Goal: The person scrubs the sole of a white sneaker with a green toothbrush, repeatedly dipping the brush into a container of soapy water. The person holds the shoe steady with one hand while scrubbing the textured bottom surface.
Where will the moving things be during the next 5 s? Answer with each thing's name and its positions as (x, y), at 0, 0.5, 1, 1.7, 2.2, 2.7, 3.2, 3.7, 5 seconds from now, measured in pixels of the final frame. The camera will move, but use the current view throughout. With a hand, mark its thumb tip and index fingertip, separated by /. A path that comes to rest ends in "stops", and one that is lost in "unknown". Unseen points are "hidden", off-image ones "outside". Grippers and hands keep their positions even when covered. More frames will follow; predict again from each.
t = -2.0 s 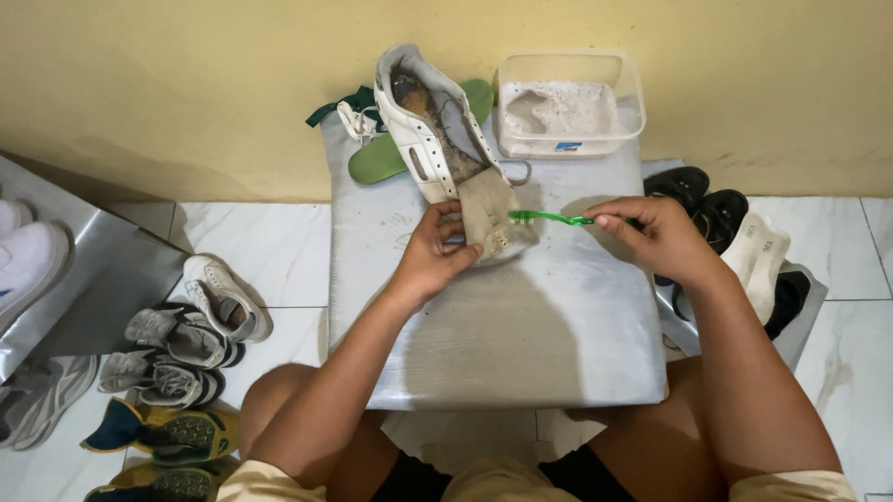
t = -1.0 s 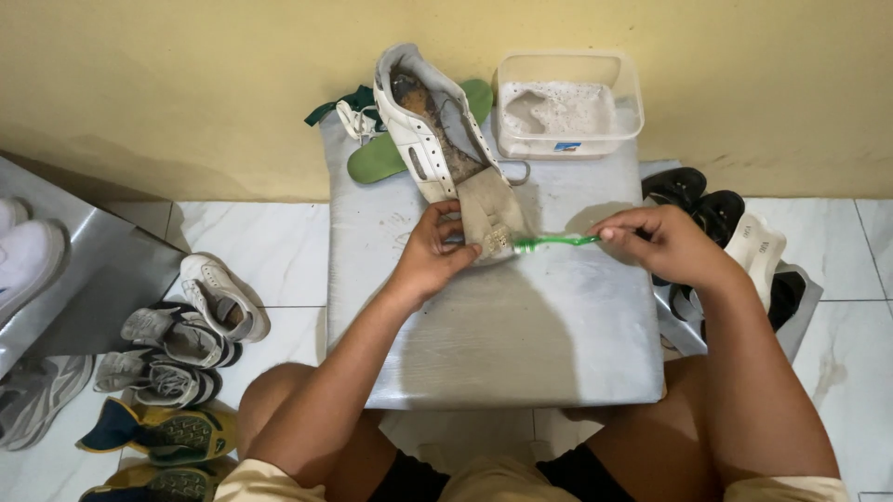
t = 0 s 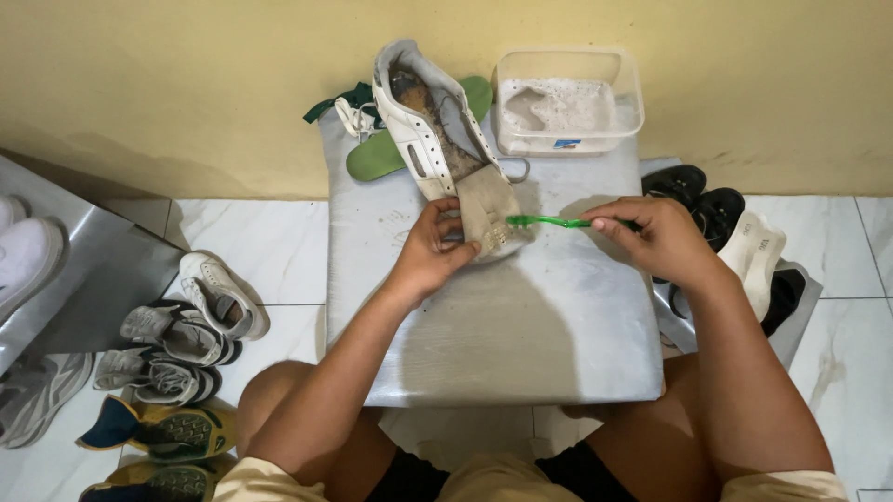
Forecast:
green toothbrush: (565, 222) (567, 219) (568, 219) (571, 231) (566, 231) (572, 243) (574, 248) (577, 120) (600, 153)
right hand: (590, 223)/(580, 218) (594, 220)/(580, 212) (597, 219)/(584, 213) (597, 230)/(589, 223) (593, 229)/(587, 224) (600, 242)/(592, 238) (589, 248)/(585, 242) (609, 137)/(590, 119) (625, 184)/(612, 158)

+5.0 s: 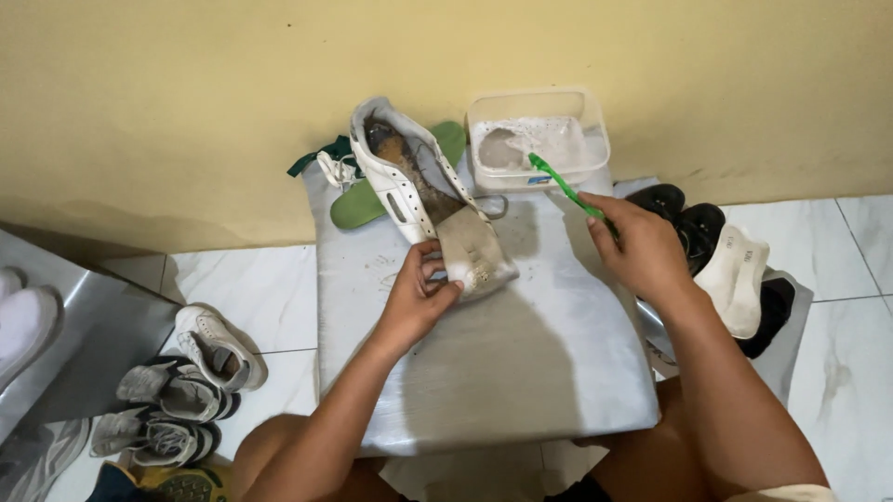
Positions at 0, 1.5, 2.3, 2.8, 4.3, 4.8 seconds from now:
green toothbrush: (569, 191) (590, 184) (611, 193) (607, 199) (603, 178) (588, 200)
right hand: (595, 219)/(581, 194) (611, 214)/(603, 193) (630, 224)/(622, 201) (630, 228)/(620, 209) (625, 212)/(616, 189) (622, 236)/(607, 211)

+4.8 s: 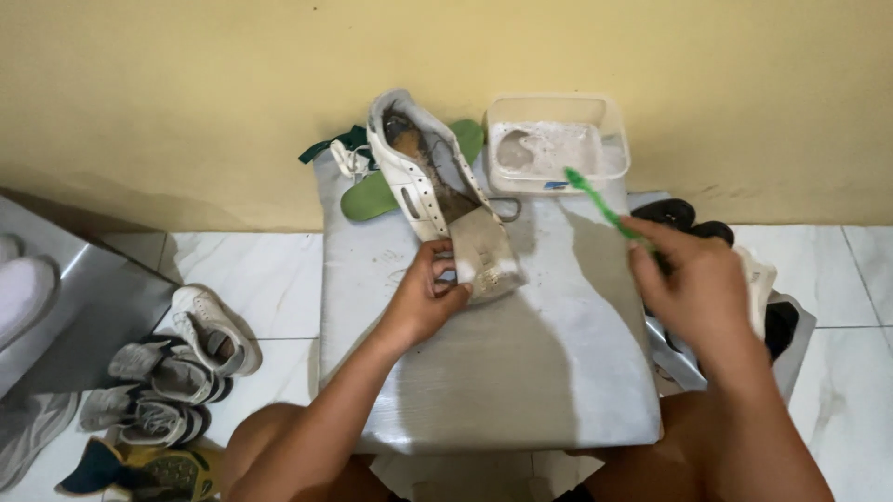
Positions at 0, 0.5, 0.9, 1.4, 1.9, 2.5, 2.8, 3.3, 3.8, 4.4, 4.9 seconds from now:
green toothbrush: (606, 209) (498, 250) (506, 248) (519, 240) (537, 247) (559, 263) (528, 237) (557, 257) (544, 239) (547, 232) (555, 248)
right hand: (639, 248)/(625, 221) (522, 274)/(503, 256) (531, 274)/(517, 254) (547, 263)/(529, 247) (576, 268)/(554, 249) (598, 272)/(572, 262) (552, 247)/(532, 230) (599, 267)/(576, 259) (576, 250)/(559, 237) (579, 245)/(562, 228) (591, 254)/(574, 244)

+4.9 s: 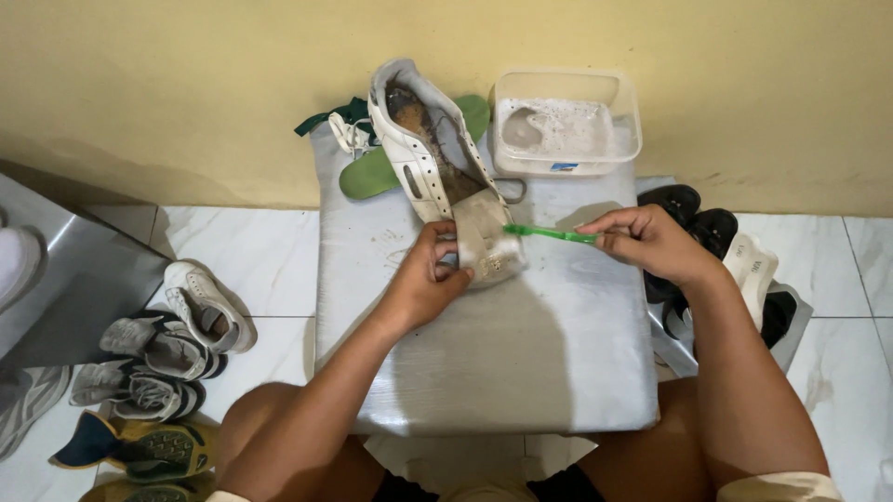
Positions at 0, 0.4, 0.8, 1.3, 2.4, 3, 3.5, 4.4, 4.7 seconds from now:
green toothbrush: (564, 234) (568, 223) (567, 230) (579, 225) (571, 233) (573, 240) (570, 233) (571, 265) (557, 245)
dirty unlaced white sneaker: (438, 169) (439, 169) (440, 170) (440, 169) (439, 169) (439, 172) (442, 175) (442, 183) (450, 193)
right hand: (601, 242)/(584, 231) (603, 236)/(587, 224) (604, 238)/(586, 226) (613, 236)/(594, 222) (603, 240)/(586, 228) (606, 246)/(587, 236) (600, 249)/(584, 233) (609, 274)/(588, 262) (593, 275)/(574, 247)

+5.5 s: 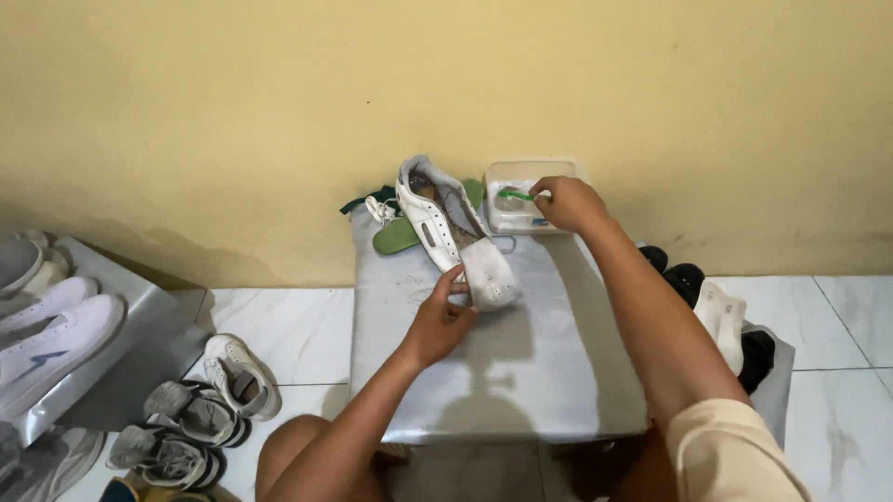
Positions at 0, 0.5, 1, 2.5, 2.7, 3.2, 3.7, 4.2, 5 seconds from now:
green toothbrush: (530, 197) (527, 200) (574, 216) (587, 221) (590, 209) (584, 222) (582, 210) (583, 224) (575, 224)
left hand: (471, 310)/(461, 267) (467, 299)/(464, 267) (474, 294)/(471, 269) (473, 288)/(468, 274) stops
right hand: (538, 202)/(534, 196) (533, 198)/(532, 196) (595, 231)/(583, 221) (610, 243)/(601, 234) (611, 233)/(604, 220) (600, 244)/(595, 233) (599, 234)/(593, 221) (605, 243)/(597, 235) (593, 241)/(585, 229)

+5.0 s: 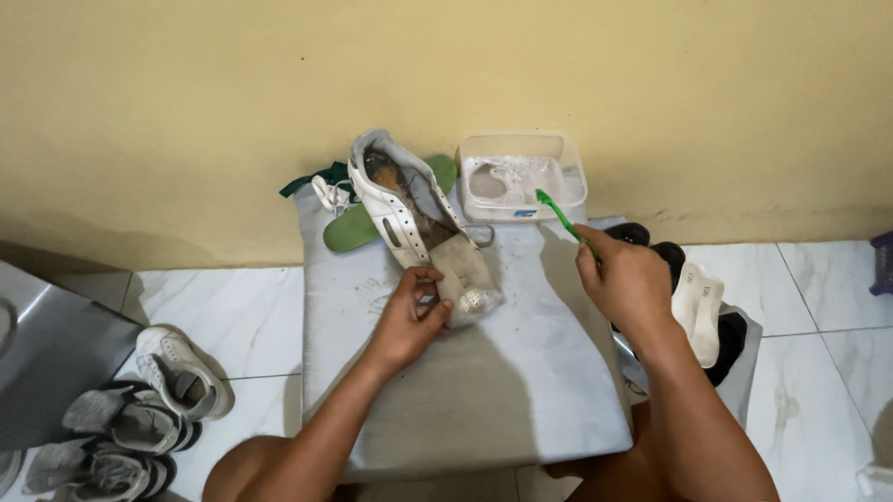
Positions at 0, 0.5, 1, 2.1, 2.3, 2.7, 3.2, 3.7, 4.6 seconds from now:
green toothbrush: (568, 224) (576, 228) (585, 229) (567, 224) (572, 228) (574, 243) (484, 266) (485, 263) (502, 266)
right hand: (588, 248)/(578, 231) (599, 253)/(587, 239) (609, 253)/(596, 240) (590, 246)/(579, 231) (597, 255)/(586, 240) (601, 265)/(588, 246) (516, 289)/(498, 272) (513, 284)/(493, 266) (536, 283)/(516, 267)

